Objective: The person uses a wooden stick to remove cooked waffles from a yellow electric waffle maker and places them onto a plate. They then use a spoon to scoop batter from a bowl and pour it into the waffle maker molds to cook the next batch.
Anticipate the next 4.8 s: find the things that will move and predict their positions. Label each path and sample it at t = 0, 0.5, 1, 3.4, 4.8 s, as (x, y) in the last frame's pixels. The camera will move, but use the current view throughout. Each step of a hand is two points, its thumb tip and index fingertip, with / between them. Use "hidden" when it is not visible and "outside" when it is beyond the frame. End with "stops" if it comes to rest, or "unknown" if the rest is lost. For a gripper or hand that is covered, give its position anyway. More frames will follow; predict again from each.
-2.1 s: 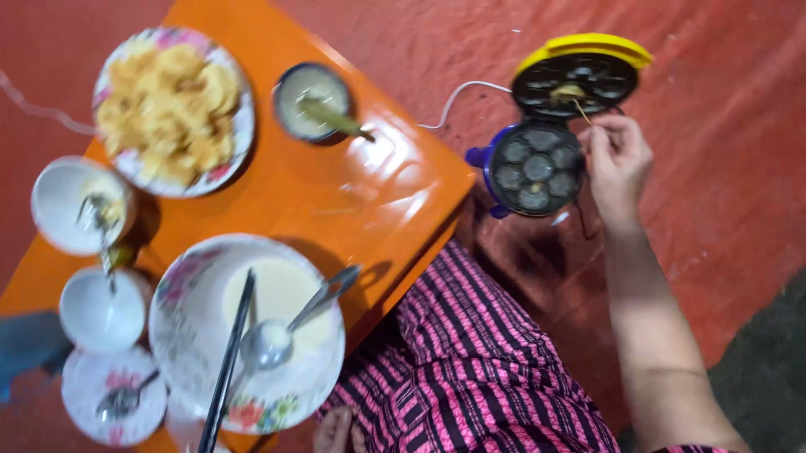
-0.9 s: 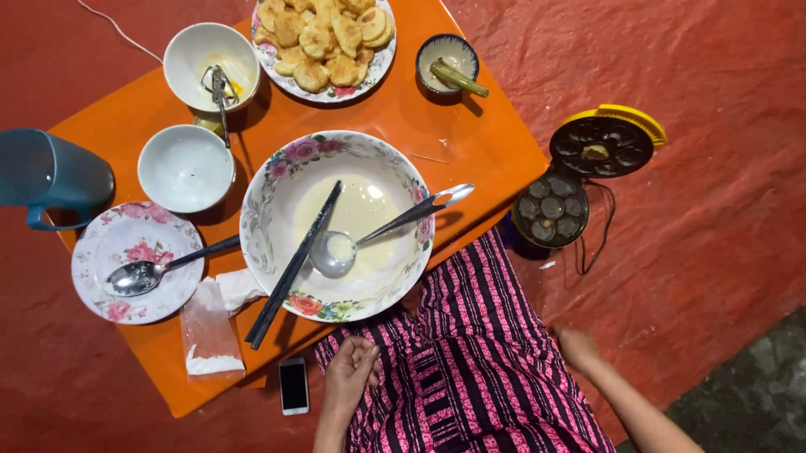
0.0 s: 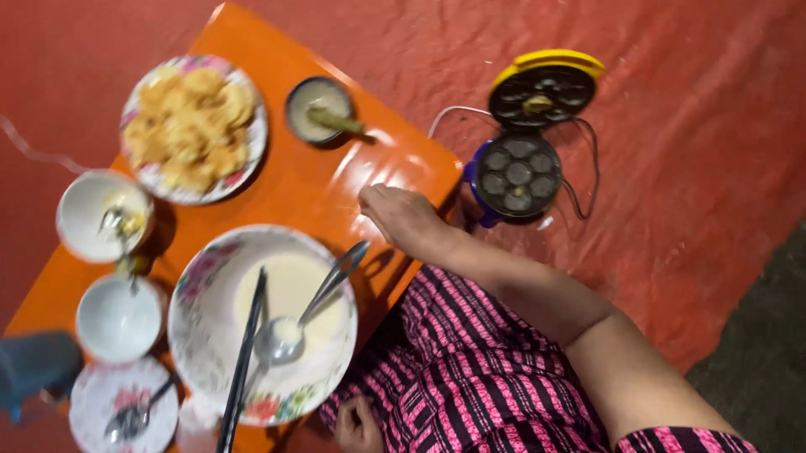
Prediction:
thin wooden stick: (451, 171) (505, 158) hidden hidden (407, 441)
right hand: (369, 205)/(369, 205) (521, 171)/(517, 159) (510, 199)/(508, 192) (549, 188)/(547, 190) (407, 446)/(408, 448)

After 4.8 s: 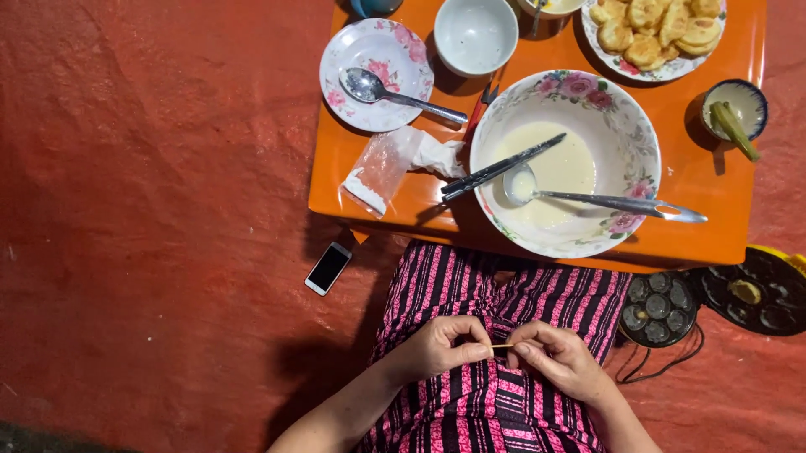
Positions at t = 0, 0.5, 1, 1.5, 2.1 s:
thin wooden stick: (501, 346) (516, 346) (523, 337) (503, 306) (491, 304)
left hand: (490, 351)/(489, 356) (505, 355)/(507, 351) (516, 336)/(518, 341) (492, 306)/(495, 299) (478, 296)/(482, 291)
right hand: (519, 349)/(508, 350) (530, 346)/(518, 346) (528, 338)/(519, 338) (519, 318)/(513, 309) (499, 323)/(504, 317)

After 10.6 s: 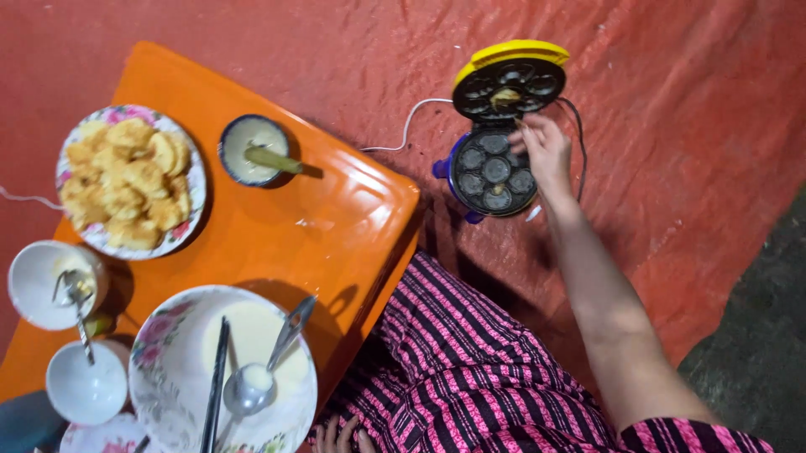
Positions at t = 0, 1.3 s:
right hand: (525, 127)/(524, 118) (651, 187)/(634, 172)

